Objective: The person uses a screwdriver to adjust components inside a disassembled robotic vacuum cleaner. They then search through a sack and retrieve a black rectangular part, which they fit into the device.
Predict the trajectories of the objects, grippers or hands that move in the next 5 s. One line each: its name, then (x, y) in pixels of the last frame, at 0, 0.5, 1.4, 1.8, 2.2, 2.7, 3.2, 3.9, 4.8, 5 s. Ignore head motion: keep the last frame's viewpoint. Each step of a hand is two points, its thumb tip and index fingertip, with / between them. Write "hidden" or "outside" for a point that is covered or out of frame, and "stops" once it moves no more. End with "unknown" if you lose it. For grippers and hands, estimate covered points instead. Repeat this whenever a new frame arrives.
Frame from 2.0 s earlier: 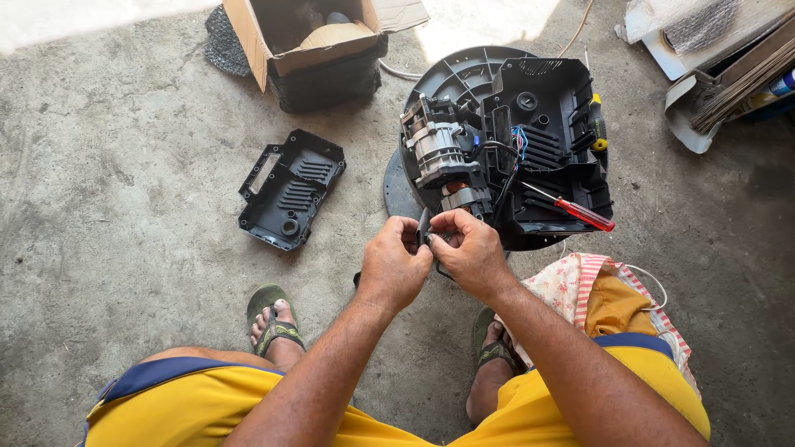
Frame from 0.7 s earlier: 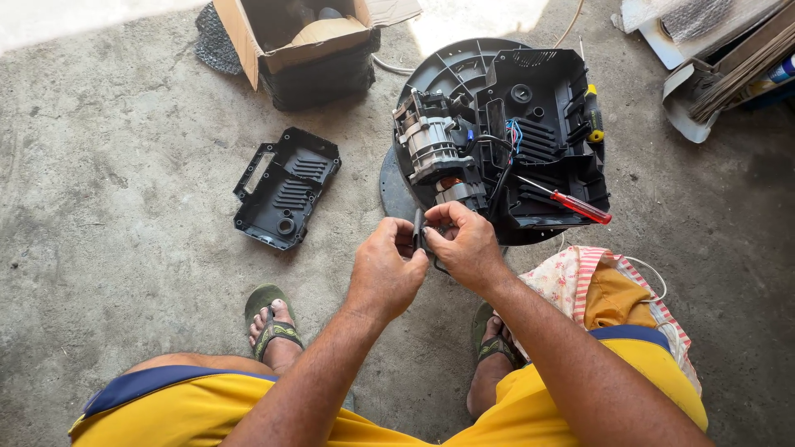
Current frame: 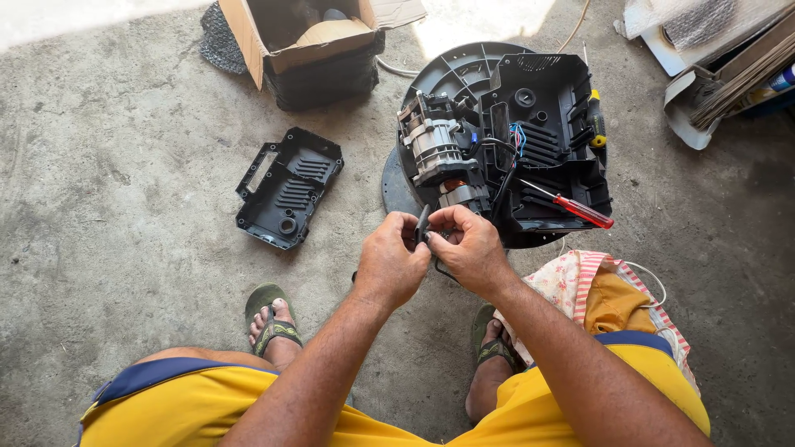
dark gray sandpaper piece: (422, 225) (407, 231) (419, 225) (419, 227) (420, 226) (419, 227) (420, 226) (420, 233) (415, 229) (415, 230)
small metal motor brush part: (429, 230) (439, 230) (428, 230) (427, 230) (426, 229) (426, 232) (426, 231) (428, 227) (434, 230) (453, 234)
left hand: (423, 243)/(418, 230) (393, 248)/(387, 232) (416, 246)/(412, 231) (416, 250)/(412, 235) (419, 247)/(412, 232) (419, 246)/(412, 231) (421, 245)/(414, 232) (421, 254)/(413, 238) (412, 248)/(407, 231) (408, 252)/(405, 234)
right hand: (432, 235)/(432, 223) (447, 232)/(441, 217) (434, 234)/(430, 226) (433, 234)/(429, 227) (431, 235)/(428, 229) (429, 237)/(428, 230) (429, 236)/(427, 229) (431, 231)/(430, 226) (437, 236)/(433, 227) (460, 234)/(451, 221)

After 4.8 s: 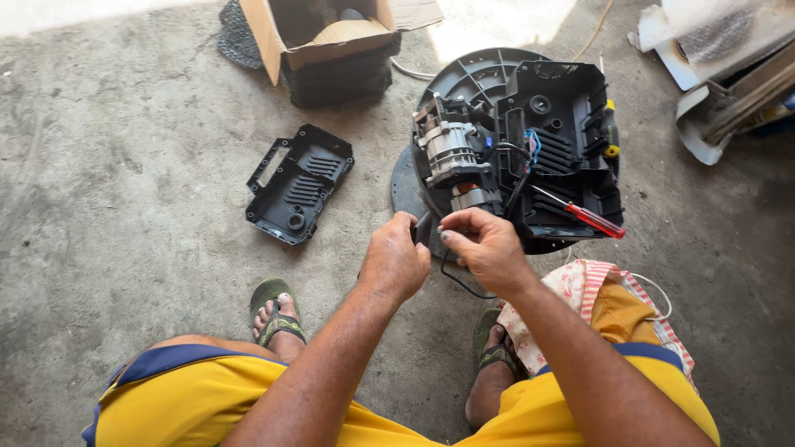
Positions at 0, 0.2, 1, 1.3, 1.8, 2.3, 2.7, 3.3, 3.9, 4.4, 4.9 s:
small metal motor brush part: (441, 230) (460, 234) (456, 235) (439, 231) (432, 228) (431, 228) (434, 231) (432, 228) (430, 229) (470, 230) (467, 236)
left hand: (419, 247)/(415, 229) (416, 250)/(412, 232) (421, 250)/(417, 230) (423, 249)/(418, 232) (422, 250)/(418, 233) (420, 252)/(417, 237) (424, 249)/(420, 235) (422, 255)/(416, 238) (421, 250)/(415, 236) (404, 251)/(405, 220) (437, 230)/(427, 229)
right hand: (444, 236)/(441, 227) (467, 234)/(458, 221) (465, 236)/(458, 225) (444, 236)/(438, 229) (435, 231)/(434, 226) (435, 232)/(434, 227) (434, 234)/(435, 227) (434, 233)/(436, 227) (433, 235)/(435, 230) (478, 234)/(469, 219) (475, 238)/(469, 224)

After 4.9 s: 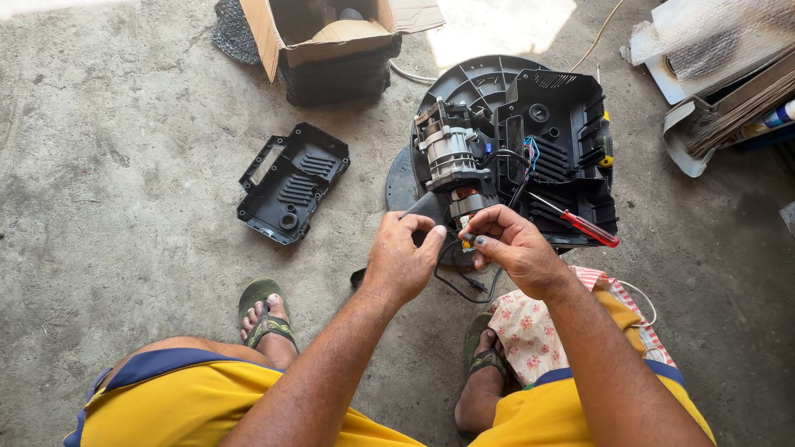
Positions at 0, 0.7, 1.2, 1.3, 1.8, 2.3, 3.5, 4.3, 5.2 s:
dark gray sandpaper piece: (426, 214) (441, 214) (431, 213) (441, 214) (444, 217) (439, 216) (430, 213) (431, 214) (390, 204)
small metal motor brush part: (470, 238) (456, 239) (459, 242) (468, 244) (461, 245) (458, 245) (446, 239) (445, 237) (457, 233)
left hand: (441, 232)/(430, 230) (456, 234)/(454, 240) (447, 229)/(438, 245) (462, 239)/(447, 247) (459, 241)/(455, 247) (450, 229)/(446, 249) (443, 245)/(440, 241) (434, 233)/(440, 237) (401, 214)/(402, 223)
right hand: (478, 241)/(472, 226) (457, 246)/(455, 236) (463, 250)/(462, 240) (460, 250)/(461, 242) (460, 249)/(461, 242) (460, 252)/(464, 242) (444, 246)/(452, 237) (449, 246)/(455, 235) (458, 245)/(462, 226)

